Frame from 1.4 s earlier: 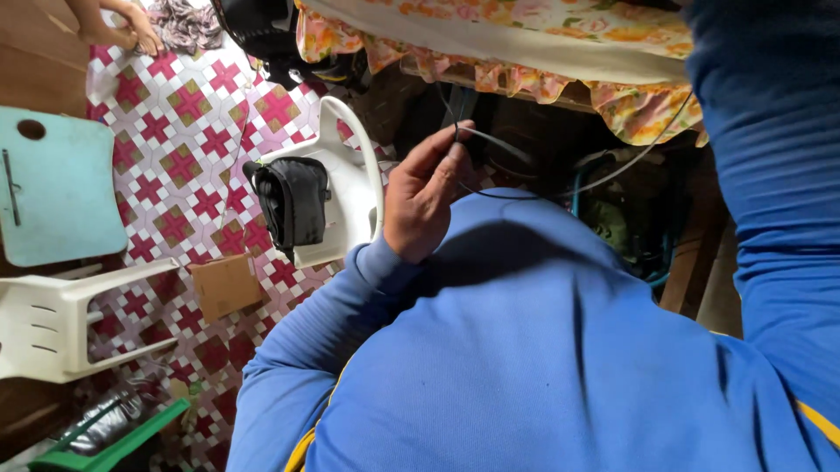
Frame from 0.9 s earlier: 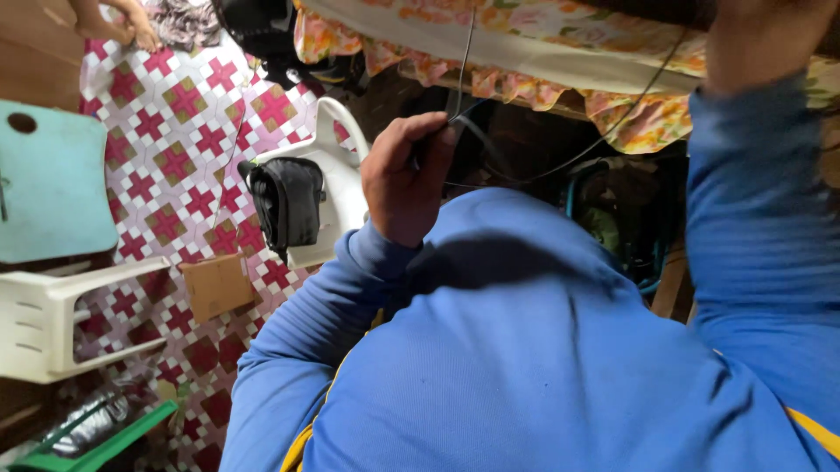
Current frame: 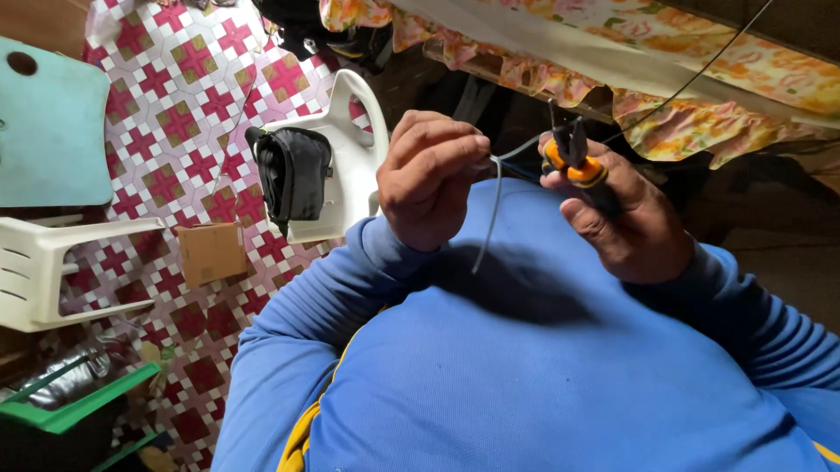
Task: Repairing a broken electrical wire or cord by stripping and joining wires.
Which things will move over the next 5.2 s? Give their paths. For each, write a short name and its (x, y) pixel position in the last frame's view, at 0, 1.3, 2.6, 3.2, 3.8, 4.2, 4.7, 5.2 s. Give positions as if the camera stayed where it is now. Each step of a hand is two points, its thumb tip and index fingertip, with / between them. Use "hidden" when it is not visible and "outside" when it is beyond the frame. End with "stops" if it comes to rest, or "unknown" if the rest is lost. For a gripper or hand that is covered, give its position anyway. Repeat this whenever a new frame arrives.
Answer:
thin black cable with split end: (497, 159) (528, 184) (533, 185) (522, 191) (511, 157) (487, 135) (507, 147) (512, 156)
orange and black pliers: (575, 163) (563, 196) (566, 188) (615, 153) (600, 143) (587, 178) (569, 177) (562, 176)
left hand: (480, 151)/(479, 138) (519, 191)/(516, 175) (523, 190)/(514, 177) (514, 193)/(514, 187) (501, 175)/(506, 166) (481, 141)/(475, 129) (498, 152)/(494, 138) (506, 164)/(501, 149)
right hand: (566, 207)/(554, 179) (557, 228)/(546, 205) (547, 215)/(550, 202) (583, 173)/(605, 147) (598, 178)/(587, 170) (609, 224)/(579, 213) (594, 231)/(558, 207) (592, 231)/(543, 184)

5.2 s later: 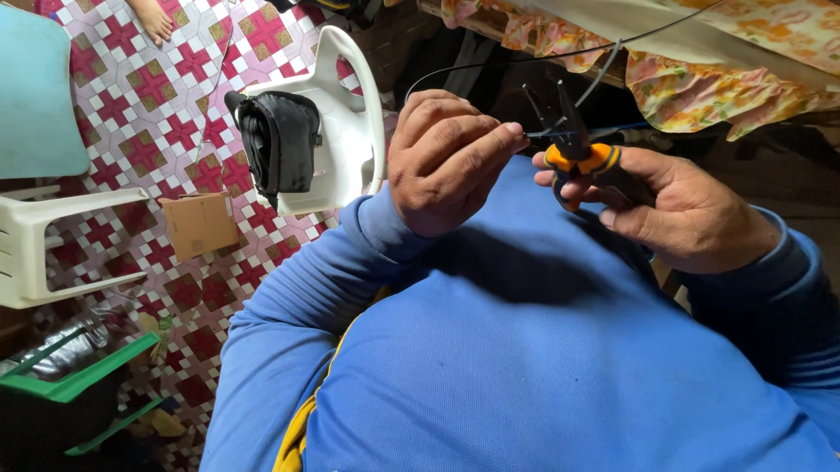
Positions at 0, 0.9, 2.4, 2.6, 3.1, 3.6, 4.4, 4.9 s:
thin black cable with split end: (529, 134) (445, 56) (490, 83) (474, 76) (500, 115) (526, 151) stops
orange and black pliers: (579, 156) (627, 141) (567, 140) (647, 102) (590, 154) (566, 163) stops
left hand: (521, 142)/(518, 125) (441, 86)/(449, 82) (478, 109)/(491, 99) (466, 103)/(472, 87) (487, 117)/(481, 99) (513, 153)/(511, 135) (516, 169)/(523, 150) (517, 164)/(524, 147)
right hand: (607, 217)/(557, 164) (635, 192)/(595, 160) (550, 162)/(521, 112) (599, 148)/(605, 88) (592, 188)/(568, 164) (574, 202)/(533, 169) (575, 208)/(536, 172) (566, 205)/(534, 170)

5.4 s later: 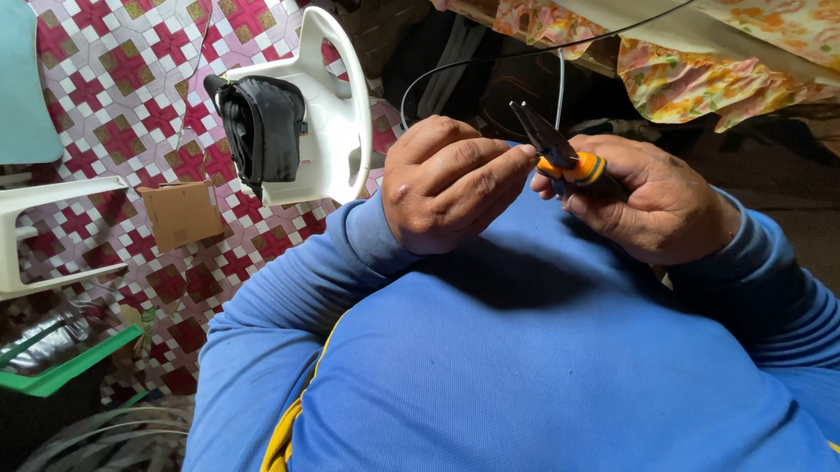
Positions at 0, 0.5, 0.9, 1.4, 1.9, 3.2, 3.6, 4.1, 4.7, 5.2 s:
thin black cable with split end: (537, 155) (539, 156) (540, 157) (469, 80) (465, 77) (500, 96) (505, 142) (496, 151) (492, 165) (484, 148)
orange and black pliers: (570, 165) (570, 167) (571, 165) (680, 37) hidden hidden hidden hidden hidden hidden
left hand: (520, 161)/(530, 146) (522, 166)/(530, 149) (520, 160)/(530, 149) (463, 98)/(470, 92) (454, 94)/(470, 89) (485, 103)/(497, 87) (405, 197)/(406, 174) (414, 223)/(430, 202) (421, 228)/(426, 217) (415, 230)/(426, 218)
right hand: (570, 202)/(544, 187) (562, 200)/(545, 193) (558, 191)/(552, 195) (670, 79)/(675, 32) outside (478, 127)/(476, 126) (500, 154)/(480, 166) (492, 168)/(483, 180) (491, 167)/(481, 177) (480, 169)/(472, 177)

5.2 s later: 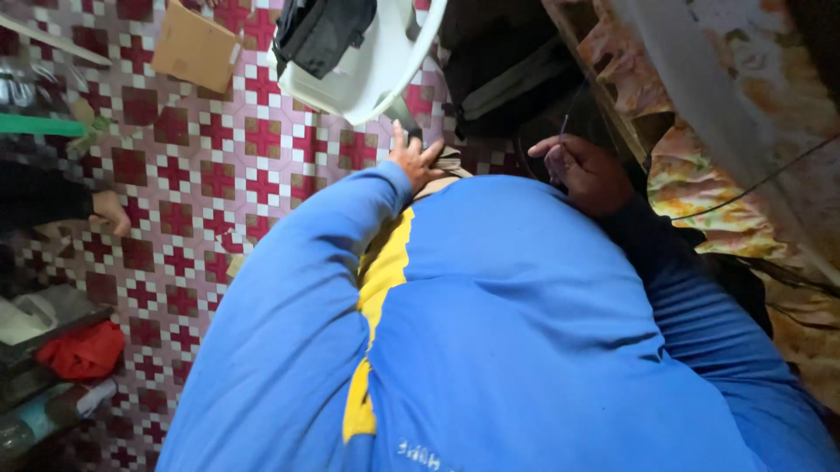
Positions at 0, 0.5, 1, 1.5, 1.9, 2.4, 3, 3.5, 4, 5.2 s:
thin black cable with split end: (562, 134) (557, 131) (536, 130) (538, 136) (534, 123) (611, 118) (707, 163) (755, 182) (769, 184) outside
small clear packet with green connector: hidden hidden hidden (387, 187) (440, 160) (553, 130) (629, 162) (682, 169) (680, 166) (769, 171)
left hand: (429, 178)/(443, 173) (419, 186)/(419, 177) (410, 181)/(405, 171) (386, 180)/(378, 177) (423, 138)/(419, 88) (541, 102)/(551, 90) (652, 146)/(664, 130) (695, 144)/(745, 145) (711, 133)/(758, 113) (755, 133)/(769, 131)
right hand: (549, 151)/(532, 155) (546, 146)/(529, 155) (528, 143)/(513, 151) (529, 146)/(514, 154) (511, 154)/(504, 142) (562, 131)/(566, 116) (657, 156)/(657, 144) (707, 160)/(701, 157) (726, 146)/(718, 140) outside

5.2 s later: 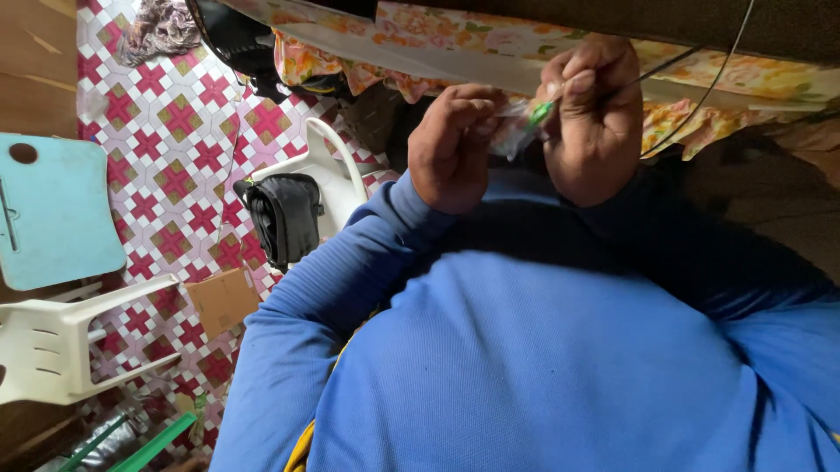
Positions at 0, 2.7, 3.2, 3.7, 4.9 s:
thin black cable with split end: (633, 81) outside hidden hidden (523, 175)
right hand: (579, 77)/(570, 78) (692, 13)/(699, 8) (674, 12)/outside (700, 55)/(741, 15) (489, 206)/(484, 196)

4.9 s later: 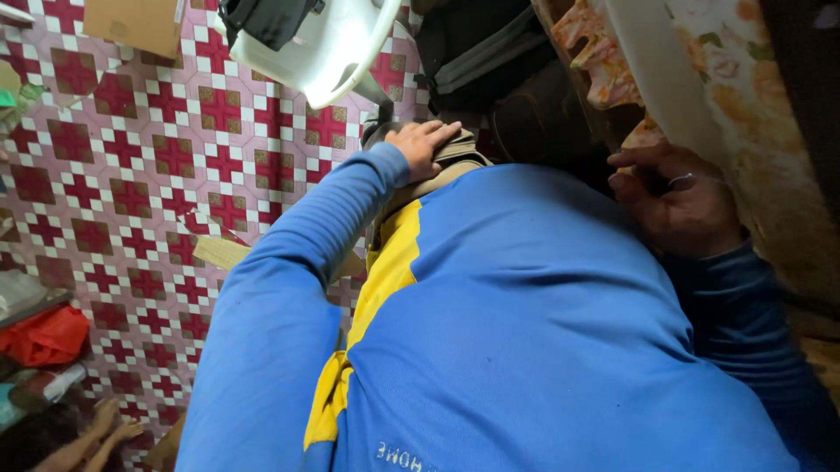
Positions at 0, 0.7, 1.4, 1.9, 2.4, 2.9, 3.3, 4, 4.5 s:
thin black cable with split end: (680, 180) (660, 170) (645, 163) (552, 86) (466, 15) (465, 25) (466, 38) stops
black bag with strap: (269, 17) (269, 17) (315, 67) (337, 51) (331, 42) (300, 32) (313, 32) (338, 52) (300, 31)
left hand: (436, 171)/(459, 123) (416, 99)/(415, 98) (288, 86)/(256, 90) (347, 101)/(355, 86) (323, 79)/(316, 73) (279, 59)/(268, 58) (343, 67)/(333, 56) (352, 77)/(345, 91) (333, 59)/(333, 50)
right hand: (614, 180)/(613, 165) (606, 173)/(606, 151) (596, 162)/(598, 163) (452, 71)/(452, 67) (445, 27)/(449, 29) (443, 38)/(447, 41) (443, 52)/(445, 51) (443, 52)/(447, 51) (439, 51)/(440, 48)

